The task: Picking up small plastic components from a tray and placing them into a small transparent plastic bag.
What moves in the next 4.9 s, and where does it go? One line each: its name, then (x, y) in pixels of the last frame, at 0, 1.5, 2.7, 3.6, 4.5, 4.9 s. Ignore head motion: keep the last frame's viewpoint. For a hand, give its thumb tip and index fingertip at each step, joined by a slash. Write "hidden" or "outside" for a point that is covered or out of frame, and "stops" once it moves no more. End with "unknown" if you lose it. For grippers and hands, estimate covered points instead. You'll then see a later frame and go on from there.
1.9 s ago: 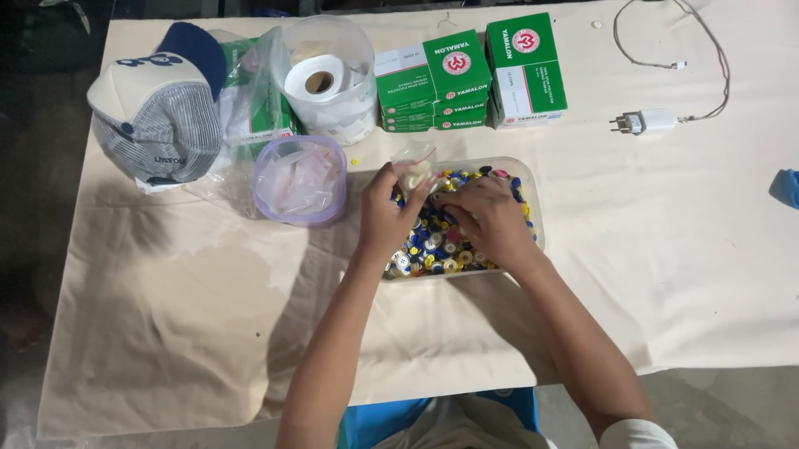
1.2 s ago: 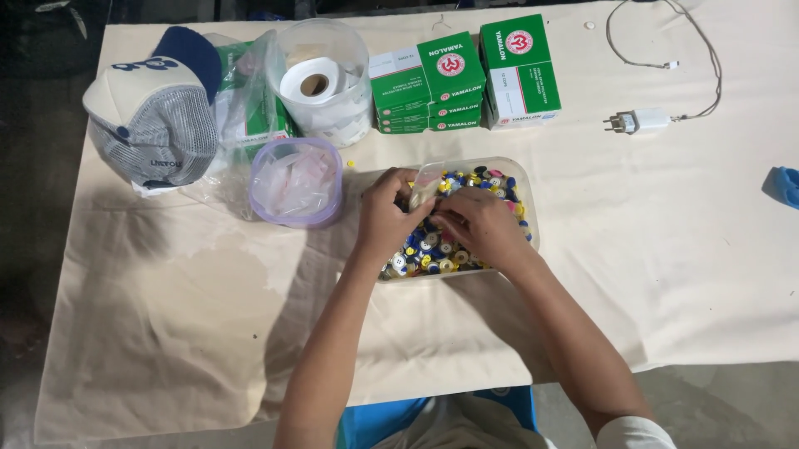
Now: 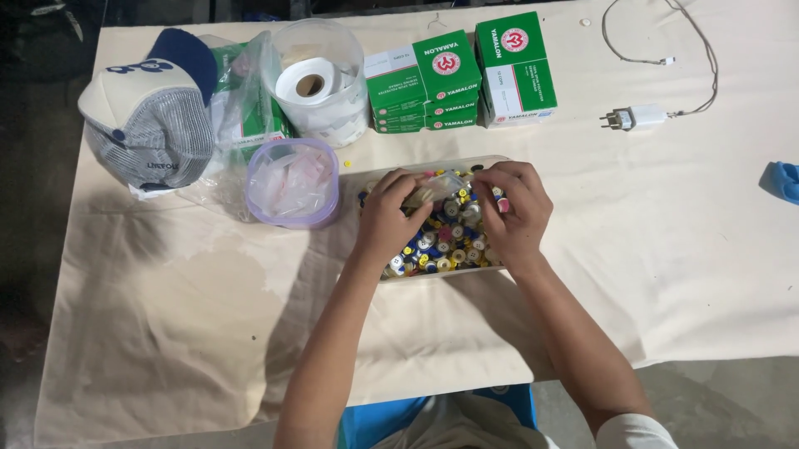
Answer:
small clear zip bag with buttons: (433, 191) (433, 191) (439, 184) (438, 169) (437, 184) (439, 184)
right hand: (477, 180)/(482, 174) (456, 200)/(464, 160) (442, 210)/(450, 198) (457, 206)/(455, 185) (449, 207)/(450, 183) (451, 200)/(457, 185)

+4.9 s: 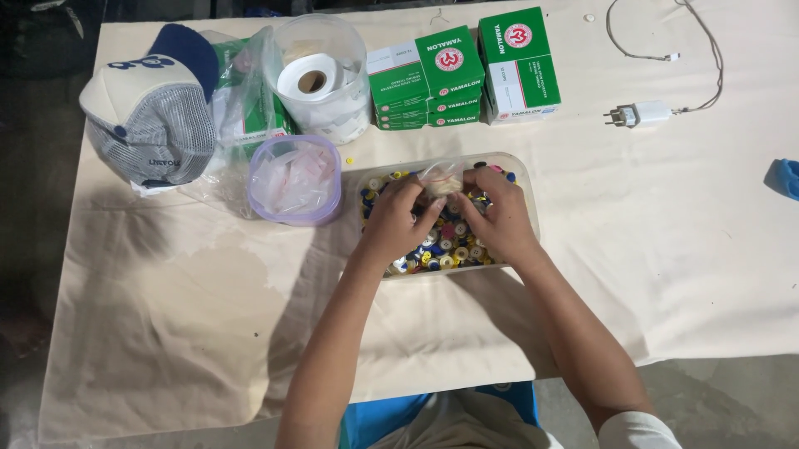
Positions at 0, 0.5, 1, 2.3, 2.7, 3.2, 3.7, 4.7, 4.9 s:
small clear zip bag with buttons: (442, 181) (442, 188) (442, 184) (443, 189) (444, 187) (443, 188) (422, 178) (361, 179) (366, 179)
left hand: (439, 203)/(437, 184) (433, 201)/(427, 178) (441, 196)/(434, 169) (446, 201)/(438, 183) (429, 189)/(435, 174) (447, 202)/(433, 178) (422, 184)/(414, 167) (334, 155)/(378, 151) (329, 159)/(379, 148)
right hand: (455, 198)/(460, 182) (458, 203)/(457, 173) (457, 197)/(458, 183) (456, 206)/(454, 174) (450, 204)/(456, 180) (455, 201)/(463, 188) (441, 213)/(457, 169) (454, 202)/(449, 173) (444, 207)/(458, 175)

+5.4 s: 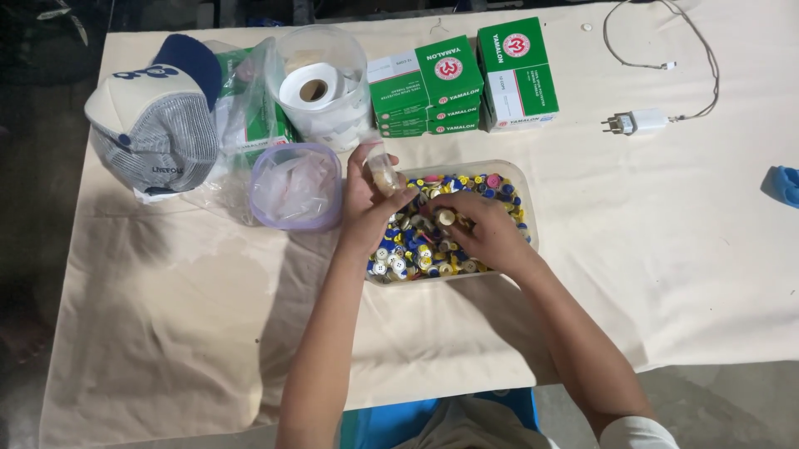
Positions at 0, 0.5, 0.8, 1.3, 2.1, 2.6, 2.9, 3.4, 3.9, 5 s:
small clear zip bag with buttons: (382, 172) (397, 174) (382, 174) (371, 184) (381, 179) (382, 181) (419, 190) (436, 206) (436, 206) (449, 194)
small pale button: hidden hidden hidden hidden hidden (468, 182) (476, 181) (452, 192) hidden hidden
left hand: (410, 196)/(376, 145) (411, 191)/(388, 141) (387, 183)/(378, 144) (352, 165)/(384, 159) (379, 172)/(383, 157) (361, 169)/(393, 153) (435, 200)/(417, 168) (458, 222)/(438, 180) (447, 223)/(432, 182) (449, 213)/(435, 196)
right hand: (443, 224)/(430, 203) (464, 201)/(447, 182) (437, 233)/(439, 198) (452, 208)/(444, 197) (447, 213)/(445, 202) (466, 188)/(469, 180) (480, 184)/(480, 174) (468, 200)/(461, 188) (448, 221)/(456, 186) (452, 216)/(462, 212)

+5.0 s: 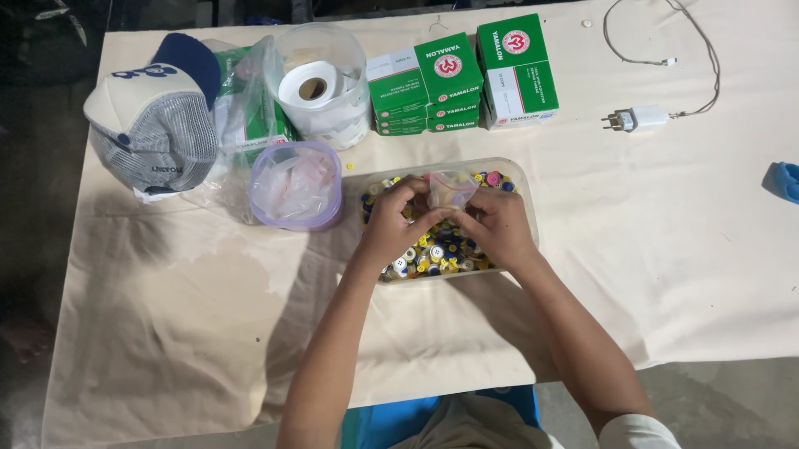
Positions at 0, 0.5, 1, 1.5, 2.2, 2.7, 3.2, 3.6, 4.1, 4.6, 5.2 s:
small clear zip bag with buttons: (449, 192) (434, 188) (426, 195) (419, 189) (401, 183) (391, 186) (397, 188) (385, 180) (391, 183) (402, 181) (408, 182)
left hand: (450, 211)/(436, 195) (439, 209)/(435, 191) (434, 200)/(420, 188) (423, 190)/(421, 173) (407, 184)/(399, 166) (393, 175)/(397, 164) (401, 177)/(407, 161) (381, 172)/(394, 146) (381, 174)/(399, 147) (417, 182)/(411, 155) (427, 189)/(415, 153)
right hand: (453, 214)/(462, 211) (450, 206)/(450, 184) (443, 216)/(460, 179) (438, 228)/(439, 208) (446, 216)/(449, 210) (443, 224)/(447, 200) (448, 214)/(442, 196) (449, 206)/(453, 182) (461, 195)/(450, 185) (467, 196)/(462, 183) (445, 230)/(442, 206)

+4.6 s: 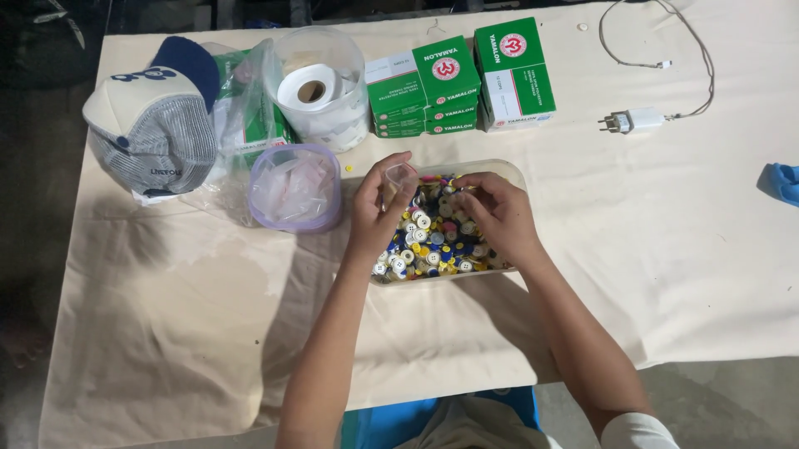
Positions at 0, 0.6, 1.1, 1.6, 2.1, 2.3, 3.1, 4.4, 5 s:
small clear zip bag with buttons: (399, 182) (406, 183) (406, 183) (406, 183) (427, 199) (433, 207) (385, 177) (398, 176) (401, 181)
small pale button: hidden hidden hidden (450, 199) (469, 184) (450, 191) hidden hidden hidden
left hand: (415, 184)/(409, 157) (425, 191)/(413, 155) (427, 193)/(410, 155) (426, 193)/(408, 155) (451, 217)/(438, 172) (455, 223)/(444, 179) (410, 191)/(383, 153) (413, 191)/(406, 147) (407, 182)/(404, 151)
right hand: (465, 197)/(460, 185) (443, 231)/(440, 207) (444, 218)/(444, 203) (457, 205)/(450, 193) (478, 189)/(482, 182) (461, 205)/(458, 195) (443, 232)/(431, 217) (423, 247)/(417, 217) (438, 218)/(434, 208)

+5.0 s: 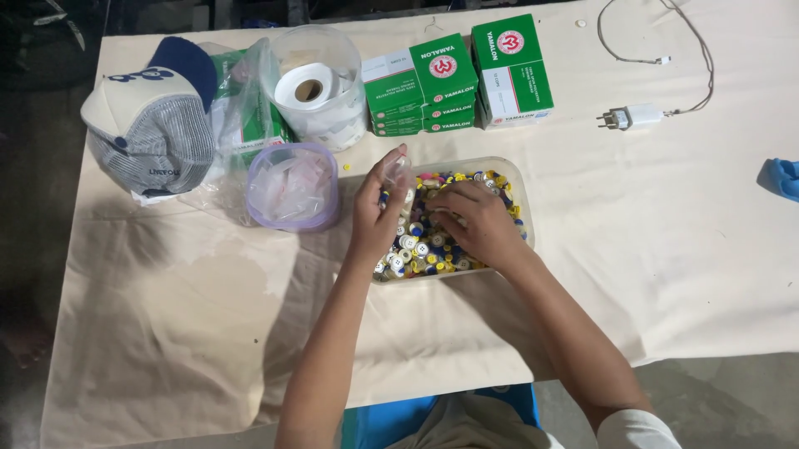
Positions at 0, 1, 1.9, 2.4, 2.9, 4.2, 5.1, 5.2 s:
small clear zip bag with buttons: (398, 178) (361, 179) (416, 192) (431, 206) (404, 189) (447, 177) (439, 191) (437, 190)
left hand: (404, 180)/(402, 149) (333, 165)/(371, 144) (433, 201)/(427, 173) (449, 220)/(439, 187) (392, 180)/(416, 165) (438, 202)/(431, 186) (433, 206)/(427, 181) (431, 206)/(425, 180)
right hand: (436, 216)/(431, 206) (442, 210)/(431, 199) (476, 198)/(459, 187) (461, 201)/(446, 189) (455, 196)/(450, 177) (449, 203)/(449, 183) (446, 211)/(447, 183) (442, 214)/(443, 189)

